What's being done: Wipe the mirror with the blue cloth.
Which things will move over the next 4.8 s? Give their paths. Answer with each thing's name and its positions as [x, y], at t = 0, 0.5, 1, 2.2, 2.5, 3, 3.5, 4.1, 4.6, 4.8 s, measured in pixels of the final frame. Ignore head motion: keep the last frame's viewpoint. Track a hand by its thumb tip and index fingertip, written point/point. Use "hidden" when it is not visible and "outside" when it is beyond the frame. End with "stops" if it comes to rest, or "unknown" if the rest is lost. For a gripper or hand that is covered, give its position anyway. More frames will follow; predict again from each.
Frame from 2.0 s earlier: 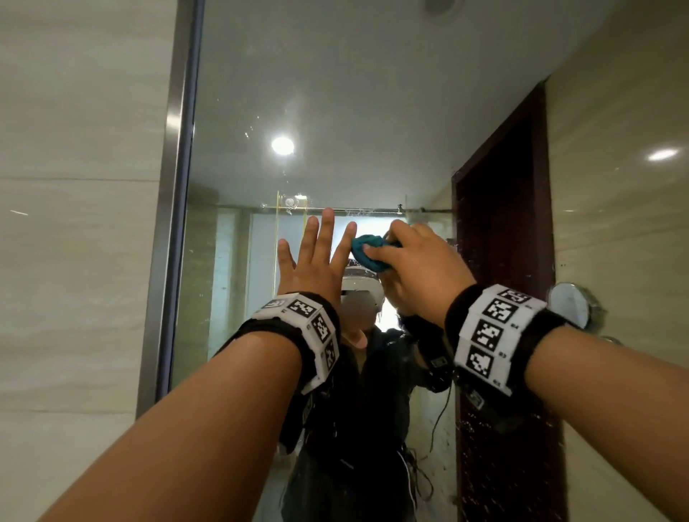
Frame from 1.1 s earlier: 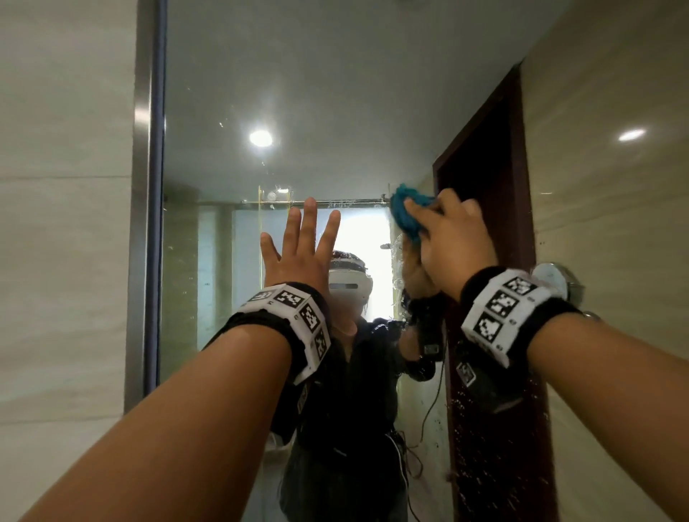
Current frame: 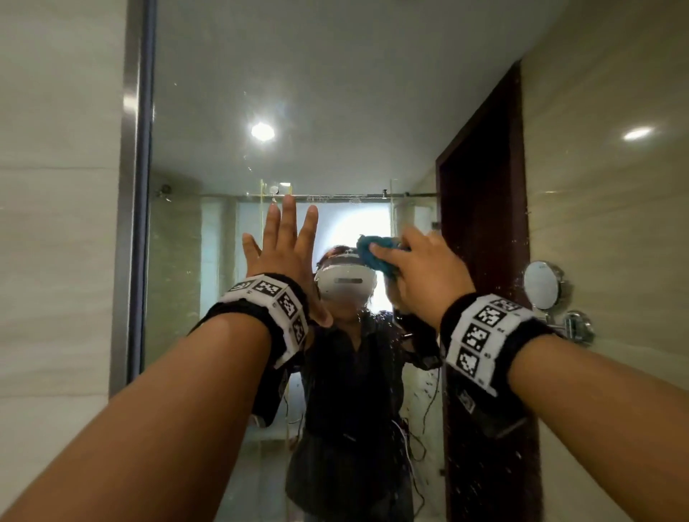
blue cloth: [378, 253] [366, 239] [342, 261] [393, 314] [414, 237] [384, 297] [369, 339] [403, 361] [395, 338] [376, 403]
left hand: [333, 324]/[312, 206] [334, 324]/[310, 206] [335, 324]/[310, 205] [352, 369]/[334, 250] [354, 370]/[336, 250] [354, 370]/[335, 250] [354, 370]/[334, 251] [358, 373]/[336, 256] [359, 451]/[332, 340] [360, 454]/[332, 340]
right hand: [390, 269]/[370, 238] [380, 262]/[360, 233] [359, 291]/[336, 249] [411, 348]/[388, 307] [427, 260]/[417, 220] [400, 321]/[382, 287] [394, 383]/[368, 341] [426, 401]/[402, 355] [410, 370]/[396, 331] [413, 440]/[381, 403]

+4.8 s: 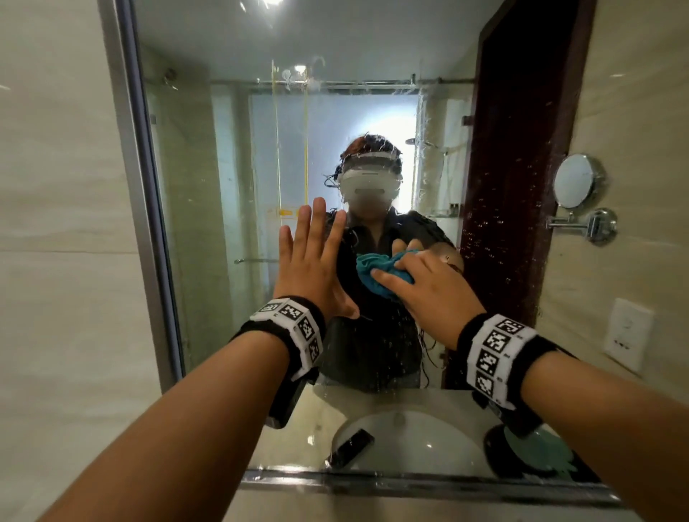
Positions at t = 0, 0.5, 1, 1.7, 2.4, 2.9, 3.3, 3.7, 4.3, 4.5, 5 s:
blue cloth: [379, 272] [371, 272] [427, 226] [418, 262] [412, 265] [381, 372] [381, 346] [386, 335] [381, 365] [358, 383] [372, 405]
left hand: [362, 312]/[338, 209] [362, 313]/[337, 211] [369, 324]/[346, 227] [366, 345]/[352, 253] [362, 356]/[348, 274] [354, 388]/[342, 308] [358, 396]/[341, 319] [349, 420]/[334, 345] [356, 438]/[334, 360] [353, 441]/[330, 367] [352, 455]/[329, 385]
right hand: [410, 304]/[384, 272] [390, 298]/[372, 268] [438, 252]/[430, 217] [430, 290]/[421, 257] [423, 295]/[415, 262] [413, 412]/[384, 374] [407, 380]/[381, 343] [403, 364]/[387, 330] [399, 397]/[382, 361] [377, 412]/[356, 378] [380, 432]/[373, 398]

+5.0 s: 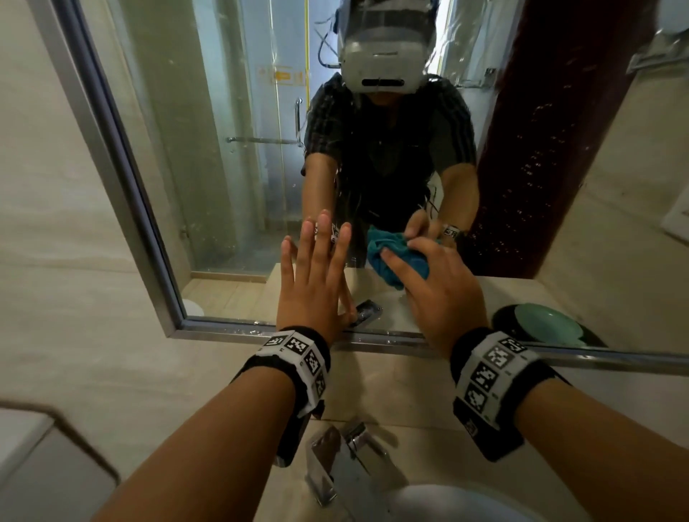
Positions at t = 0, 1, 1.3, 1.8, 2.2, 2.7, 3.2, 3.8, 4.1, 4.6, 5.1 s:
blue cloth: [392, 256] [433, 264] [490, 55] outside outside outside outside outside outside outside outside
left hand: [364, 312]/[339, 228] [349, 278]/[360, 183] [436, 60]/outside outside outside outside outside outside outside outside outside
right hand: [399, 287]/[395, 247] [456, 302]/[431, 263] [524, 103]/[498, 34] [530, 45]/outside outside outside outside outside outside [575, 13]/outside outside

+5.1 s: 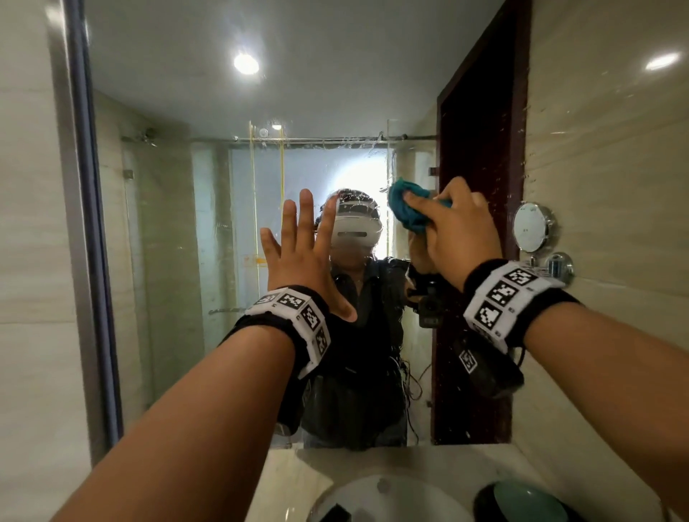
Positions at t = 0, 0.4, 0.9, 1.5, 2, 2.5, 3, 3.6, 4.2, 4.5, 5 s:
blue cloth: [409, 205] [374, 300] [405, 309] [399, 329] [382, 439] [368, 476] [380, 466] outside outside outside [204, 468]
left hand: [358, 316]/[328, 198] [369, 338]/[327, 227] [370, 338]/[328, 228] [352, 439]/[335, 337] [348, 468]/[337, 380] [349, 501]/[331, 405] outside/[326, 434] outside/[331, 449] outside/[266, 519] [189, 487]/[192, 477] [160, 477]/[170, 443]
right hand: [424, 224]/[407, 191] [405, 334]/[373, 295] [429, 345]/[403, 305] [417, 360]/[398, 323] [415, 472]/[381, 432] [401, 515]/[368, 476] [405, 505]/[379, 462] outside [355, 502]/[339, 491] [254, 508]/[255, 467] [240, 438]/[226, 420]

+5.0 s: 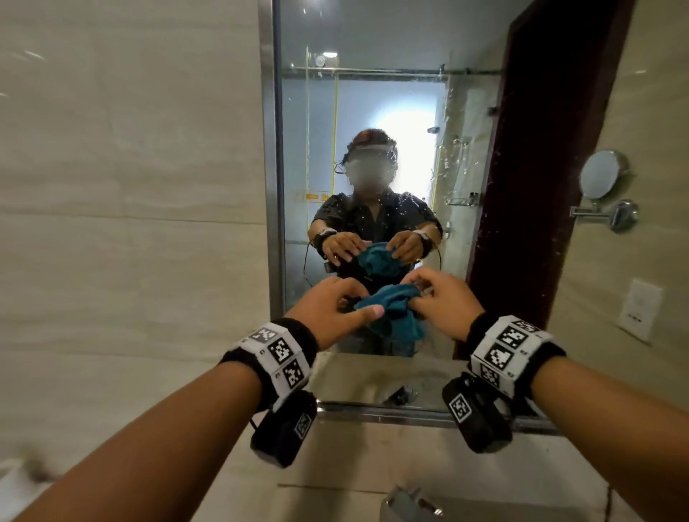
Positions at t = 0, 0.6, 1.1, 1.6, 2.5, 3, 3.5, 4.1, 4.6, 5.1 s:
blue cloth: [394, 312] [382, 195] [357, 116] [349, 119] [388, 76] [347, 23] [320, 17] outside [391, 97] [411, 147]
left hand: [381, 310]/[372, 296] [380, 203]/[389, 167] [347, 122]/[356, 96] [342, 132]/[348, 91] [375, 95]/[388, 48] [348, 37]/[341, 0] [313, 29]/outside [352, 8]/outside [376, 120]/[396, 77] [400, 174]/[421, 133]
right hand: [409, 300]/[399, 289] [405, 202]/[395, 170] [401, 117]/[418, 75] [396, 126]/[418, 71] [395, 123]/[418, 65] [397, 123]/[417, 64] [395, 118]/[425, 37] [395, 117]/[426, 36] [397, 120]/[429, 40] [413, 181]/[439, 95]

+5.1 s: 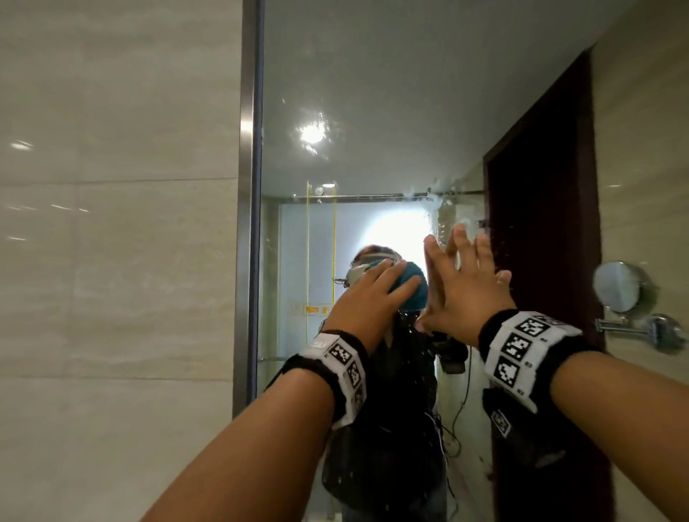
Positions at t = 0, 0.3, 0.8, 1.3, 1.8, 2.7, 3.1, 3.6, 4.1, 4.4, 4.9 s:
blue cloth: [407, 285] [394, 246] [390, 347] [323, 316] [301, 273] [372, 341] [349, 387] [349, 437] [322, 399] [332, 494] [332, 451]
left hand: [396, 316]/[416, 271] [389, 275]/[395, 230] [378, 378]/[408, 346] [320, 337]/[336, 294] [299, 290]/[303, 256] [363, 366]/[380, 328] [331, 417]/[363, 376] [324, 499]/[356, 442] [298, 451]/[323, 396] outside/[341, 500] [312, 495]/[338, 448]
right hand: [414, 327]/[431, 233] [413, 328]/[432, 235] [400, 374]/[417, 276] [366, 344]/[378, 254] [366, 343]/[379, 256] [406, 412]/[407, 321] [407, 416]/[406, 322] [389, 458]/[385, 379] [379, 494]/[377, 401] stops

